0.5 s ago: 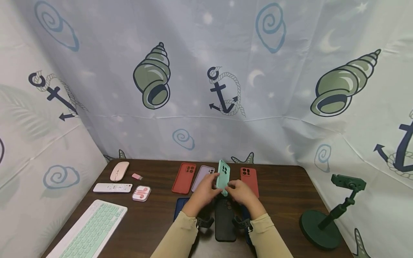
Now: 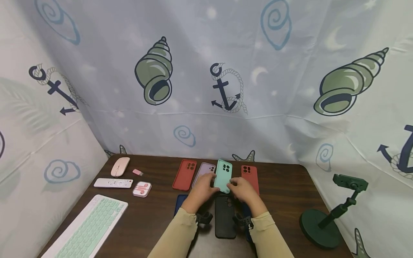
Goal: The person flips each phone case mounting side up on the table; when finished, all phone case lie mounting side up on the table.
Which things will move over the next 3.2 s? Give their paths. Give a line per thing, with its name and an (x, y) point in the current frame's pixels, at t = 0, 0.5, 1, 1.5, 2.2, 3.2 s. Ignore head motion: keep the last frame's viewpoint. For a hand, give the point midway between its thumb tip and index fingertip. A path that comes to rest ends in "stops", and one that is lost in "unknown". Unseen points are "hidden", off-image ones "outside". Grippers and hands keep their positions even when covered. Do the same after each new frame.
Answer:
left hand: (213, 183) (214, 185) (233, 180) (240, 180) (242, 184) (247, 183)
right hand: (222, 182) (225, 179) (236, 178) (253, 180) (253, 182) (251, 177)

